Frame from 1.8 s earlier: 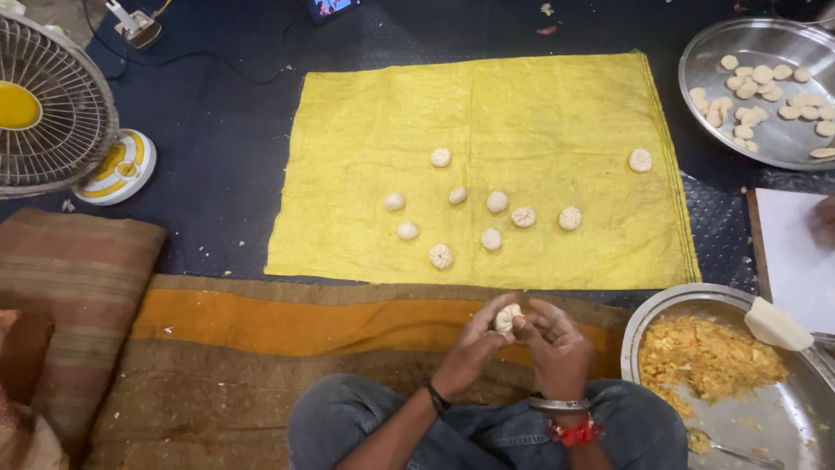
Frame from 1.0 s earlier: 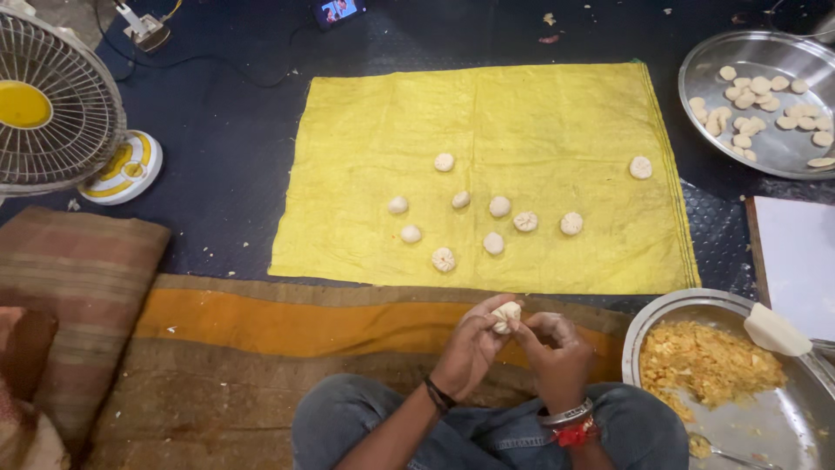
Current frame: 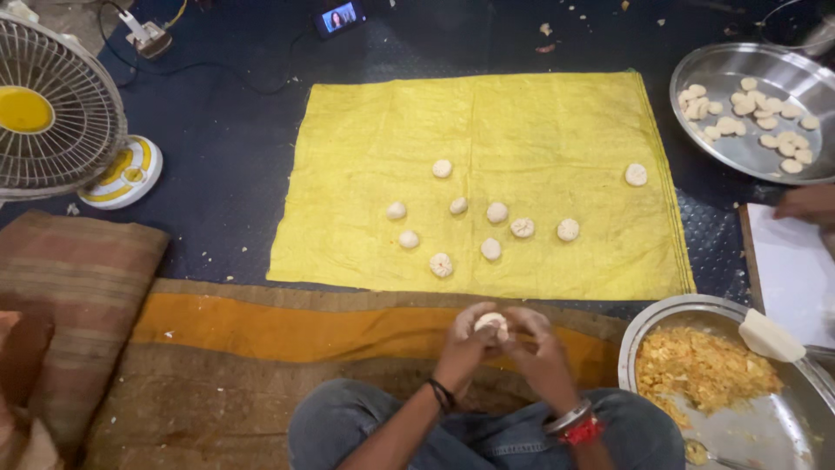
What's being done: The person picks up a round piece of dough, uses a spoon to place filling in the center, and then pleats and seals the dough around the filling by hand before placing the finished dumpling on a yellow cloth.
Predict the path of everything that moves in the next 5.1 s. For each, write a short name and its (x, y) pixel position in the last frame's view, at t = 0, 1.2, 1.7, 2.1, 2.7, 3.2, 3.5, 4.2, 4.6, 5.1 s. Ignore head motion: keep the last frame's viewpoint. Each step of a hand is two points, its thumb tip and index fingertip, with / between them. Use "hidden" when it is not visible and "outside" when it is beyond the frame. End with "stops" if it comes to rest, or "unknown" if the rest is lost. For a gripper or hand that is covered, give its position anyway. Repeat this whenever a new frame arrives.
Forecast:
pleated white dumpling: (491, 325) (531, 281) stops
round dough wrapper: (770, 337) (779, 349) (611, 327) (501, 342) (496, 355) (489, 341) (489, 347) (488, 355) (487, 347) (483, 348)
left hand: (490, 324)/(490, 306) (486, 324)/(492, 319) (493, 319)/(504, 314) (502, 329)/(511, 320) (473, 303)/(507, 322) (496, 328)/(502, 323) (500, 331)/(508, 327) (499, 334)/(507, 330) (497, 332)/(502, 331) (492, 331)/(504, 328)
right hand: (503, 336)/(510, 311) (709, 319)/(739, 304) (627, 310)/(619, 289) (509, 313)/(510, 306) (512, 337)/(508, 307) (721, 375)/(730, 360) (733, 378)/(742, 369) (727, 376)/(735, 369) (704, 402)/(713, 395) (682, 399)/(687, 389)

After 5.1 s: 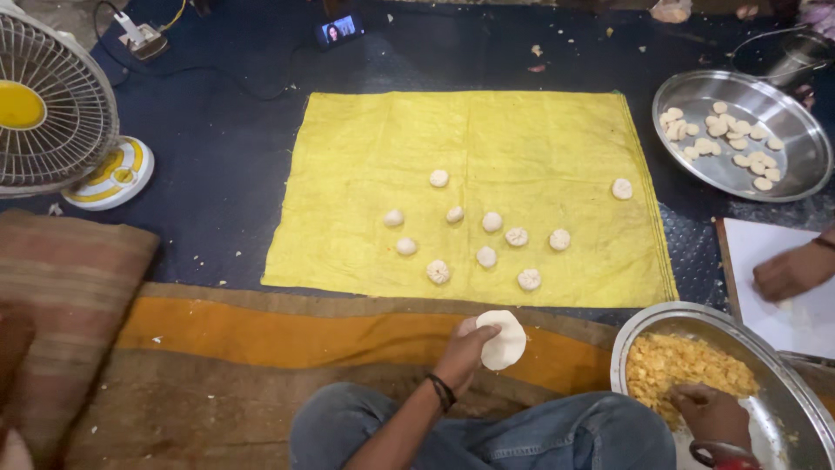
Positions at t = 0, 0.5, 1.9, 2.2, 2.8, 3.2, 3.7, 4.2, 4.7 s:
metal spoon: hidden (690, 388) (673, 352) (698, 394) (701, 391) (565, 334) (517, 330) (710, 375) (685, 385)
left hand: (497, 329)/(507, 325) (496, 326)/(508, 328) (473, 304)/(497, 304) (475, 303)/(498, 306) (481, 309)/(503, 310) (480, 307)/(504, 309) (475, 304)/(503, 306) (486, 313)/(504, 314) (477, 308)/(501, 312)
right hand: (673, 394)/(676, 384) (697, 397)/(690, 387) (683, 369)/(690, 355) (698, 402)/(703, 393) (706, 399)/(703, 396) (582, 347)/(579, 337) (539, 343)/(539, 332) (715, 392)/(720, 384) (692, 393)/(696, 390)

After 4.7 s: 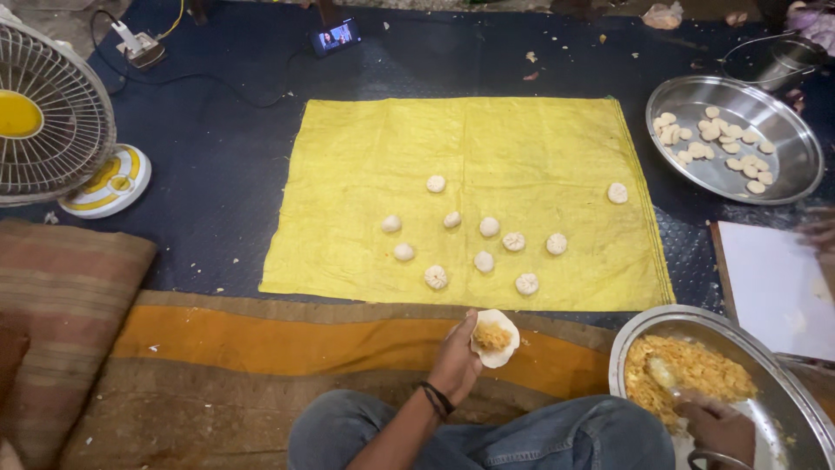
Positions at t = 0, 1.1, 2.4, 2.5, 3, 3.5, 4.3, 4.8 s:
metal spoon: (672, 388) hidden (565, 338) (537, 334) hidden hidden hidden hidden
left hand: (470, 312)/(494, 316) (476, 317)/(494, 317) (475, 317)/(498, 320) (475, 316)/(498, 317) (474, 315)/(497, 312) (487, 321)/(504, 318) (492, 328)/(503, 329) (502, 349)/(506, 339)
right hand: (679, 395)/(683, 392) (688, 416)/(680, 404) (581, 352)/(579, 340) (553, 349)/(553, 338) (602, 362)/(602, 349) (687, 411)/(697, 403) (516, 350)/(522, 340) (519, 351)/(523, 335)

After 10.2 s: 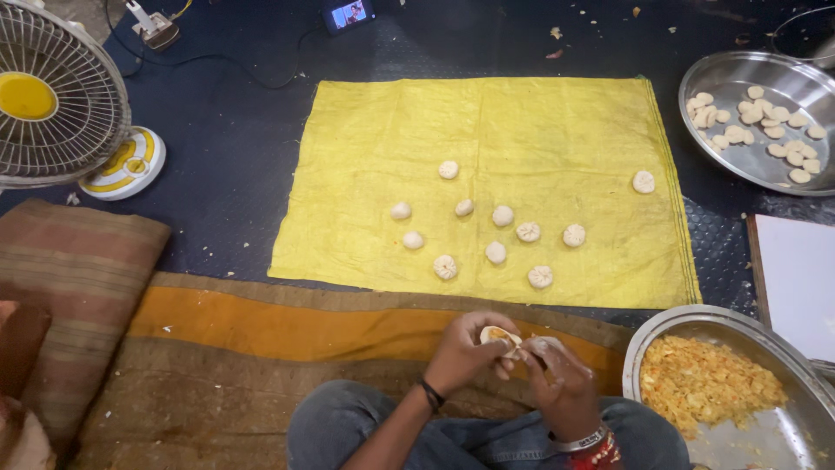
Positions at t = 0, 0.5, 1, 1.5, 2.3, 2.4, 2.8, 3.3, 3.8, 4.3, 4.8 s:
left hand: (507, 342)/(512, 330) (494, 321)/(507, 323) (502, 339)/(510, 335) (500, 335)/(506, 328) (494, 330)/(501, 322) (487, 327)/(494, 323) (489, 326)/(490, 309) (496, 332)/(499, 323) (504, 348)/(509, 338) (500, 337)/(500, 328) (502, 339)/(506, 330)

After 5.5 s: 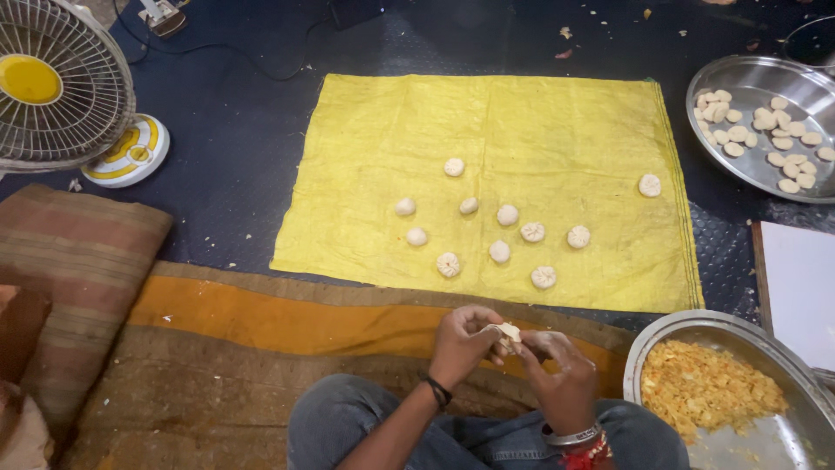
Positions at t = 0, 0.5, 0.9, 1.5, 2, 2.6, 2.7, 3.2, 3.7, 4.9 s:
left hand: (497, 328)/(498, 322) (507, 335)/(510, 325) (507, 335)/(511, 330) (509, 330)/(507, 326) (513, 338)/(514, 332) (514, 346)/(519, 326) (516, 347)/(521, 326) (516, 350)/(522, 312) (515, 351)/(521, 315) (511, 353)/(517, 318)

